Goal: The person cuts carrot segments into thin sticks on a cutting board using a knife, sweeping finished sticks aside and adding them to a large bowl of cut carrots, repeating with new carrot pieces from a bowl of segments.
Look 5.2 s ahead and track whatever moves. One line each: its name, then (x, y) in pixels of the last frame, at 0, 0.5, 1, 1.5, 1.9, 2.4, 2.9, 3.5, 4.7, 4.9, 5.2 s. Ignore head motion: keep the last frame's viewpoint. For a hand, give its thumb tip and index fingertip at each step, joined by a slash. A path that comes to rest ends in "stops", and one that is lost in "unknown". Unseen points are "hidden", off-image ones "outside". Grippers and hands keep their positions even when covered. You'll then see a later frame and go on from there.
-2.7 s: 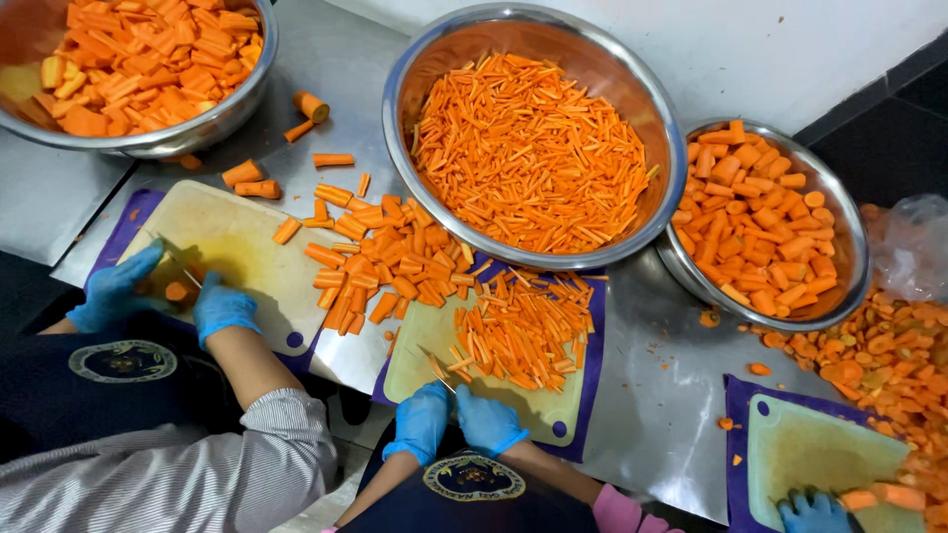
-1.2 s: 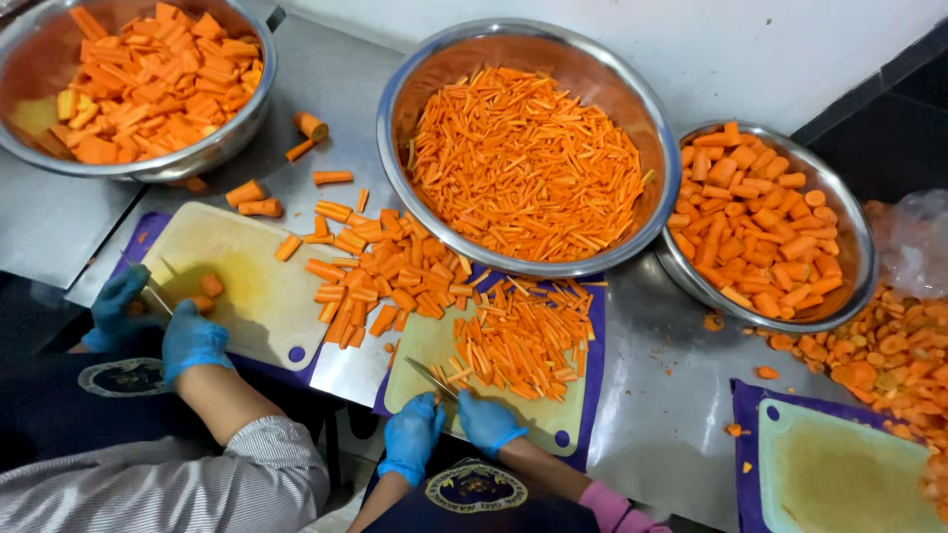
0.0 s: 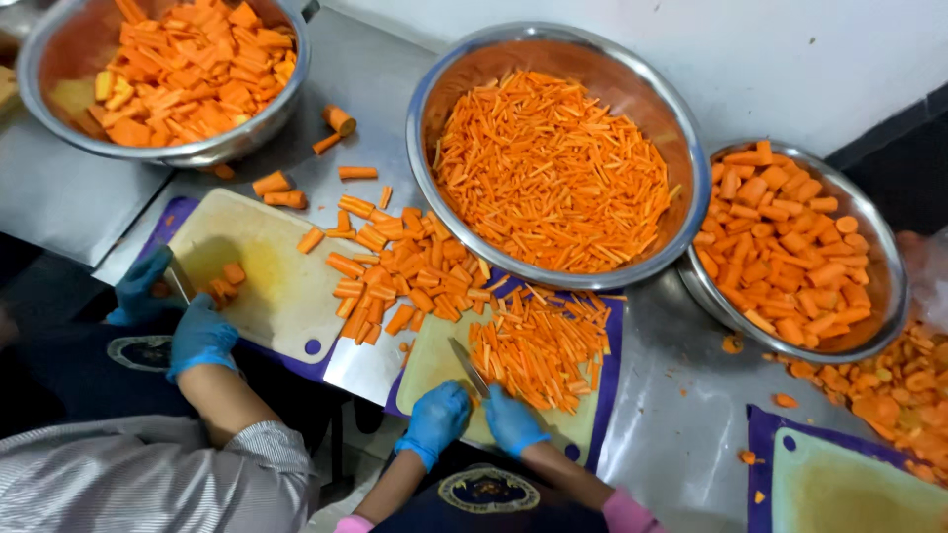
kitchen knife: (468, 367) (481, 369) (480, 367) (471, 382) (464, 378) (463, 381) (469, 391) (450, 398) (465, 385) stops
left hand: (464, 398)/(464, 387) (401, 326)/(402, 324) (463, 405)/(465, 391) (475, 391)/(473, 388) (475, 399)/(478, 389) (468, 404)/(471, 397) (466, 405)/(466, 402) (362, 334)/(353, 326) (478, 403)/(478, 394) stops
right hand: (482, 402)/(489, 394) (499, 395)/(505, 384) (494, 398)/(500, 388) (492, 417)/(496, 406) (484, 408)/(489, 397) (482, 415)/(483, 397) (492, 428)/(495, 418) (474, 425)/(480, 417) (493, 417)/(494, 408) (491, 415)/(492, 402) (494, 420)/(498, 410)

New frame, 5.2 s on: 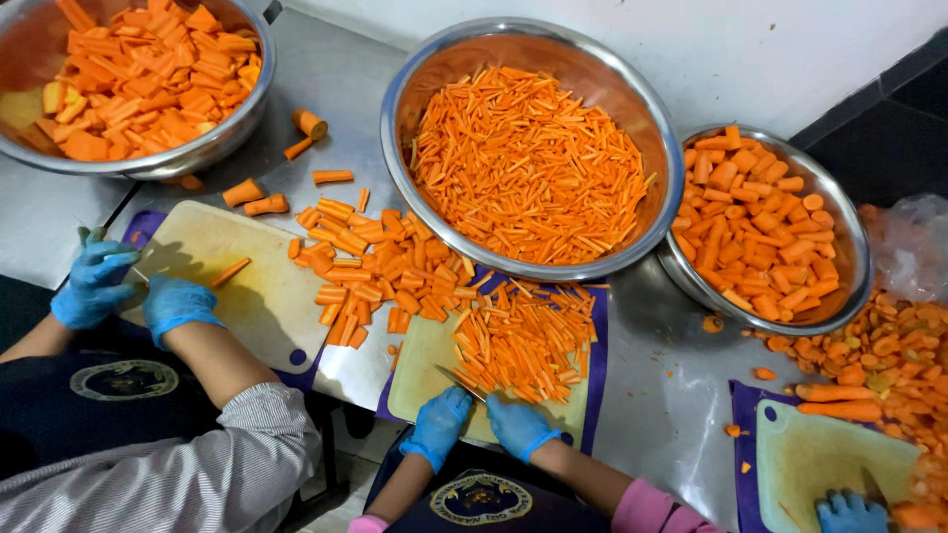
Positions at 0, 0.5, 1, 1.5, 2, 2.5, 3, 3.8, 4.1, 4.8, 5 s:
kitchen knife: (461, 383) (449, 394) (471, 369) (482, 378) (473, 379) (469, 380) (466, 394) (475, 374) (464, 380) (454, 381) (450, 378)
left hand: (471, 404)/(475, 394) (350, 327)/(342, 322) (465, 395)/(468, 386) (471, 387)/(469, 384) (478, 385)/(476, 379) (476, 390)/(475, 386) (368, 343)/(365, 335) (473, 388)/(462, 392) (473, 393)/(469, 383) (467, 395)/(465, 393) (462, 404)/(465, 394)
right hand: (489, 415)/(492, 405) (479, 416)/(483, 405) (494, 399)/(500, 389) (503, 406)/(508, 392) (500, 414)/(501, 406) (494, 411)/(496, 401) (488, 424)/(493, 411) (491, 400)/(500, 387) (490, 412)/(491, 399) (481, 412)/(479, 400) (478, 405)/(482, 397)

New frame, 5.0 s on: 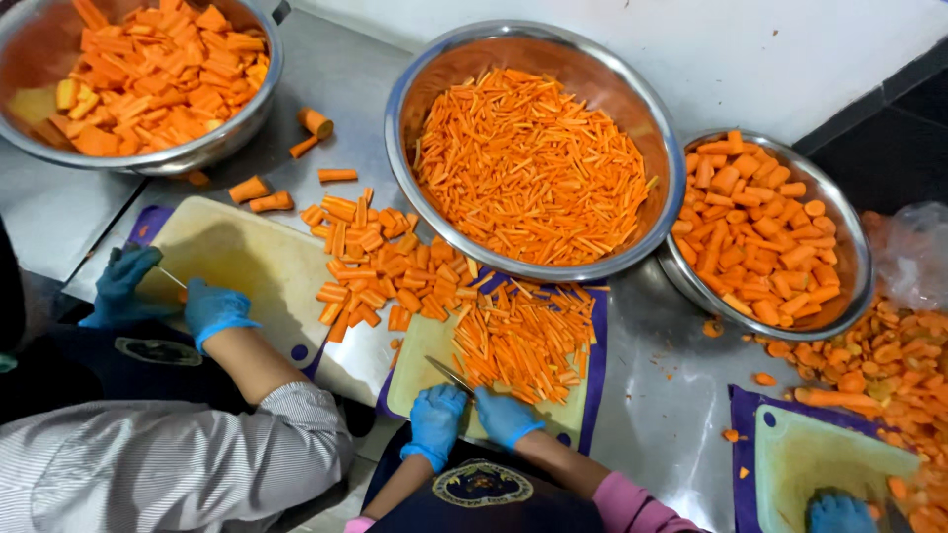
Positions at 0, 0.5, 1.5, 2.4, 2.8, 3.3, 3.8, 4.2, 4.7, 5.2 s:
kitchen knife: (450, 376) (462, 366) (473, 372) (458, 374) (454, 371) (458, 384) (451, 398) (470, 374) (470, 372) (464, 376)
carrot slice: hidden (397, 316) (478, 395) (469, 385) (467, 386) (468, 384) hidden hidden hidden hidden
carrot slice: hidden hidden hidden hidden hidden hidden hidden (387, 344) (382, 339) (480, 401)
left hand: (461, 402)/(465, 392) (406, 338)/(396, 327) (467, 400)/(464, 390) (470, 393)/(468, 390) (465, 400)/(467, 393) (462, 404)/(467, 393) (376, 318)/(368, 302) (391, 357)/(387, 345) (390, 342)/(374, 330) (472, 396)/(470, 394)

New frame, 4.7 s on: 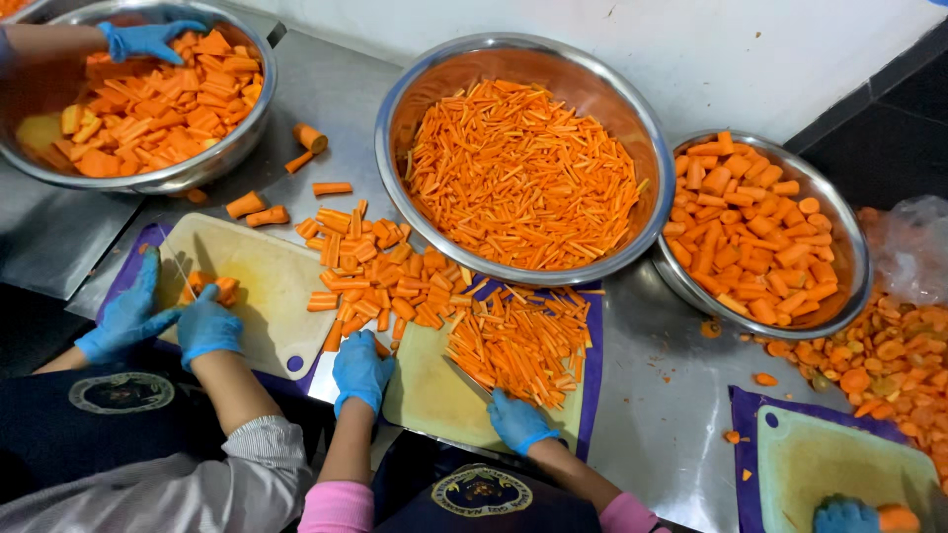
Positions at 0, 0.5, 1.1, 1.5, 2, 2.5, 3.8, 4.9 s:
kitchen knife: (470, 379) (463, 384) (463, 392) (458, 389) (463, 400) (456, 413) (453, 380) (439, 383)
carrot slice: (381, 348) (479, 408) (479, 398) (475, 402) (478, 402) hidden hidden hidden
left hand: (389, 351)/(372, 339) (471, 403)/(469, 401) (471, 406)/(468, 402) (465, 414)/(467, 408) (466, 411)/(467, 403) (380, 320)/(374, 298) (459, 393)/(458, 391) (456, 402)/(453, 398)
right hand: (486, 406)/(495, 398) (491, 412)/(493, 404) (488, 418)/(488, 404) (485, 419)/(488, 409) (494, 435)/(497, 423) (487, 439)/(491, 429) (479, 413)/(482, 404) (466, 408)/(471, 399)

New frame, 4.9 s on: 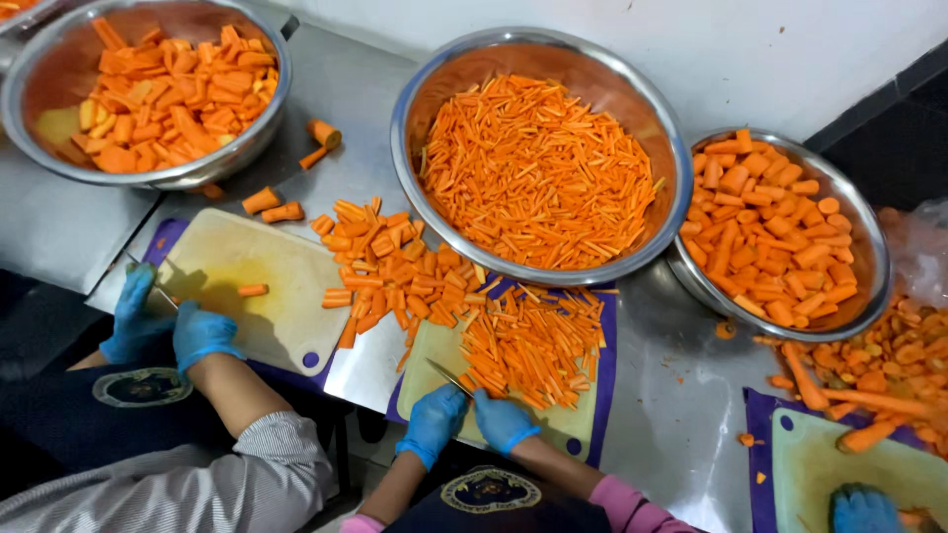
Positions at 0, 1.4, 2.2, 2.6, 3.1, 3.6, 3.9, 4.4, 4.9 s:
kitchen knife: (450, 379) (477, 383) (456, 380) (454, 381) (454, 378) (455, 377) (468, 376) (483, 354) (475, 374)
left hand: (468, 399)/(465, 395) (475, 401)/(471, 396) (464, 400)/(468, 395) (467, 399)/(469, 395) (463, 402)/(461, 400) (407, 369)/(402, 347) (354, 334)/(354, 336) (405, 347)/(405, 341) (475, 403)/(475, 396)
right hand: (477, 404)/(482, 395) (495, 410)/(503, 398) (487, 413)/(487, 397) (476, 413)/(477, 396) (476, 411)/(480, 400) (470, 407)/(481, 396) (488, 404)/(493, 391) (490, 373)/(494, 365) (491, 392)/(483, 374)

